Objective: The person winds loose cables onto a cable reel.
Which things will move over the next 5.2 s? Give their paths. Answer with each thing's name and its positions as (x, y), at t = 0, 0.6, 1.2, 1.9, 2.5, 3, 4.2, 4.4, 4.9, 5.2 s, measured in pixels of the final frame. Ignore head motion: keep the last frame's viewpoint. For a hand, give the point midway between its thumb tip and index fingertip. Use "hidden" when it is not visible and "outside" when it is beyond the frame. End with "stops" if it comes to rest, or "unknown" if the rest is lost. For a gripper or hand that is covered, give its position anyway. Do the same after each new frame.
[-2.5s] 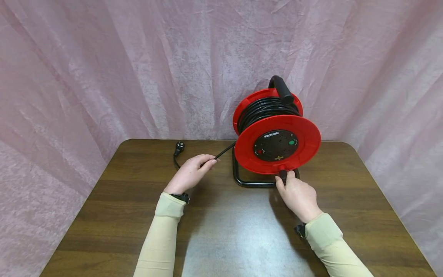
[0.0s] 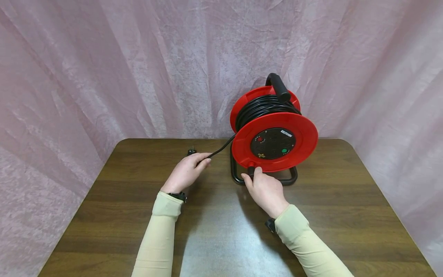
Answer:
black cable with plug: (210, 156) (210, 156) (210, 156) (209, 155) (209, 154) (209, 153) (215, 151) (216, 150) (220, 148) (221, 146)
right hand: (249, 178) (241, 173) (238, 170) (237, 167) (235, 164) (236, 159) (239, 148) (242, 145) (249, 139) (253, 138)

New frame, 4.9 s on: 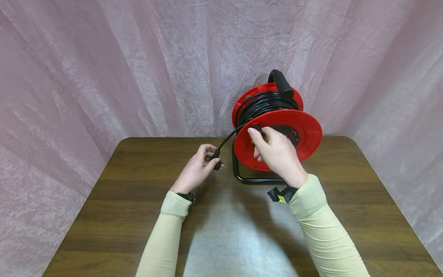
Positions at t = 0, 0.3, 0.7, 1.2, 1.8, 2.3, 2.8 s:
black cable with plug: (221, 146) (223, 145) (225, 143) (229, 149) (234, 147) (234, 138) hidden
left hand: (216, 155) (217, 153) (219, 151) (225, 152) (233, 154) (230, 149) unknown
right hand: (250, 137) (254, 136) (262, 132) (268, 129) (272, 127) (294, 128) unknown

